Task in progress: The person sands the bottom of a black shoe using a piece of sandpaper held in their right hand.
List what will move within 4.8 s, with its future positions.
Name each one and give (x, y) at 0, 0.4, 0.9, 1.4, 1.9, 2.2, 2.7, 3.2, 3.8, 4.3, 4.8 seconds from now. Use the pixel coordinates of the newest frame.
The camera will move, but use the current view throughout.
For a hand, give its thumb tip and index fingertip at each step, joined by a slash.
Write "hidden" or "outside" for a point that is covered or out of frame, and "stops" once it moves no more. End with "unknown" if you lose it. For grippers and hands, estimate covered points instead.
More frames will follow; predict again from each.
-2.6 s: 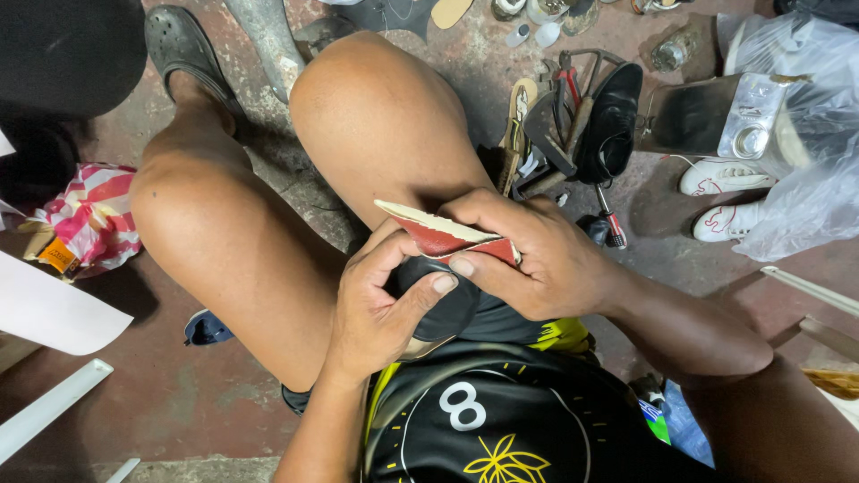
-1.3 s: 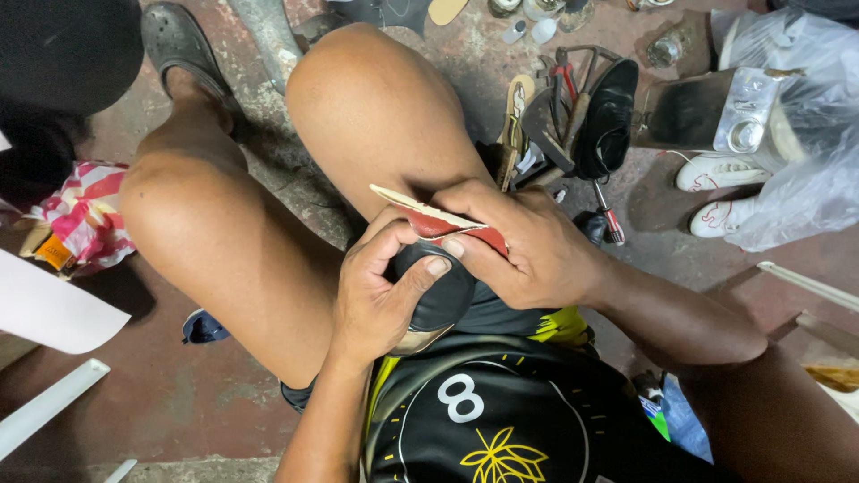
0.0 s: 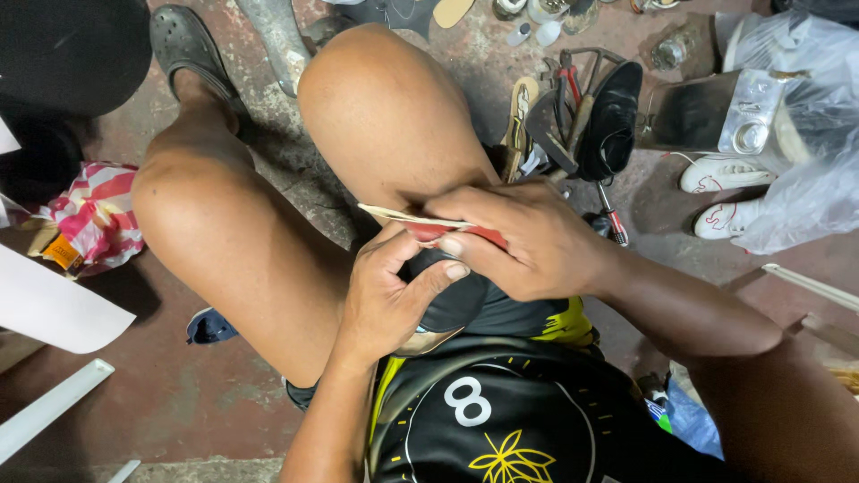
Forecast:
black leather shoe: (446, 295) (417, 294) (395, 340) (415, 356) (415, 364) (402, 373) (388, 343) (385, 331) (392, 328) (389, 321) (382, 321)
red and cream sandpaper: (436, 227) (538, 162) (399, 219) (396, 213) (379, 215) (389, 241) (365, 239) (381, 237) (372, 223) (374, 217) (358, 171)
left hand: (465, 267)/(455, 237) (407, 263)/(412, 244) (313, 261)/(345, 238) (339, 269)/(370, 248) (342, 290)/(373, 261) (358, 342)/(356, 253) (364, 305)/(331, 239) (359, 293)/(330, 231) (372, 284)/(344, 230) (372, 283)/(342, 234) (361, 292)/(334, 236)
right hand: (453, 242)/(432, 210) (531, 225)/(522, 176) (397, 298)/(374, 192) (391, 290)/(371, 196) (376, 297)/(346, 211) (411, 278)/(379, 236) (386, 276)/(390, 249) (387, 269)/(389, 242) (379, 263)/(374, 226) (390, 263)/(384, 231) (373, 224)/(362, 194)

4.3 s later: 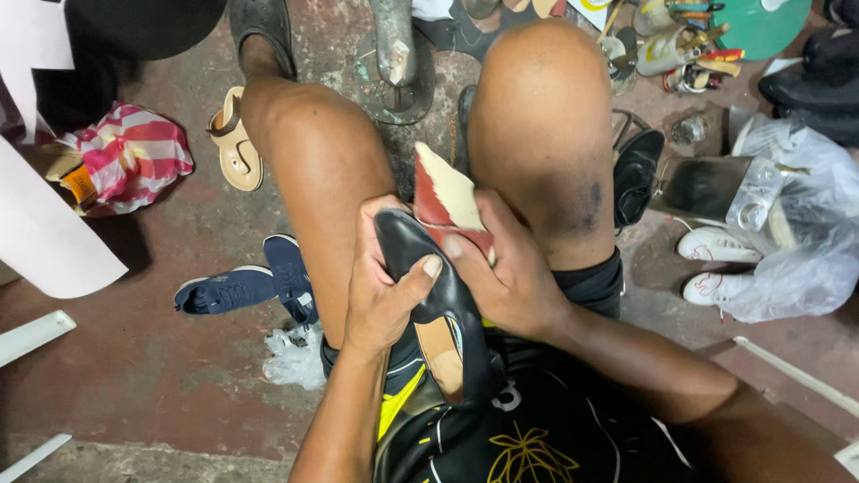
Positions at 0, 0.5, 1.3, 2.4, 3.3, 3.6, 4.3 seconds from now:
black leather shoe: (440, 303) (438, 301) (438, 304) (434, 309) (430, 303) (418, 308) (419, 307)
red and cream sandpaper: (447, 201) (447, 154) (449, 211) (437, 188) (453, 231) (460, 147) (453, 234)
left hand: (437, 261)/(406, 212) (430, 265)/(401, 211) (429, 261)/(403, 212) (424, 269)/(394, 215) (417, 261)/(386, 208) (386, 273)/(367, 212) (393, 271)/(368, 214)
right hand: (453, 247)/(451, 217) (451, 206)/(440, 178) (441, 240)/(431, 204) (441, 217)/(427, 190) (452, 269)/(447, 229) (447, 204)/(442, 164) (447, 296)/(442, 218)

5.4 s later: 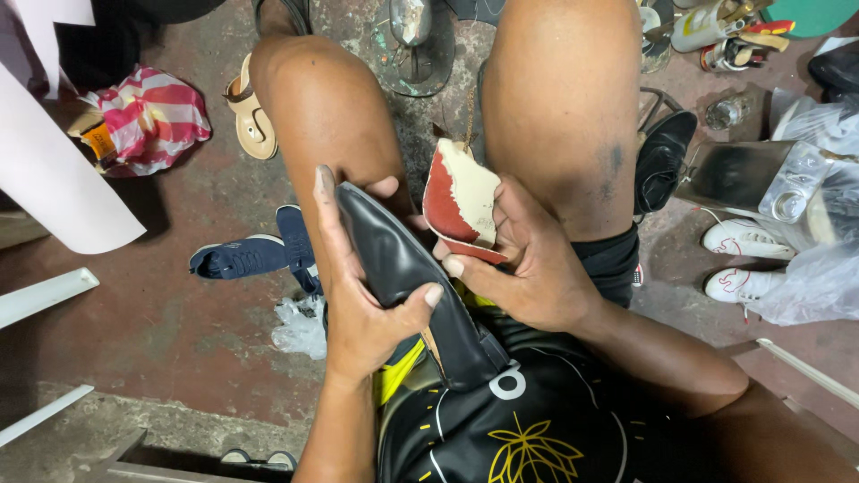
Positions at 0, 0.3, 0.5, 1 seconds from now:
black leather shoe: (419, 286) (427, 308) (433, 325) (434, 334)
red and cream sandpaper: (462, 201) (455, 194) (459, 196) (458, 228)
left hand: (442, 288)/(322, 172) (425, 298)/(346, 164) (411, 310)/(373, 163) (400, 330)/(386, 164)
right hand: (453, 260)/(454, 183) (451, 275)/(443, 185) (449, 284)/(450, 202) (451, 311)/(455, 241)

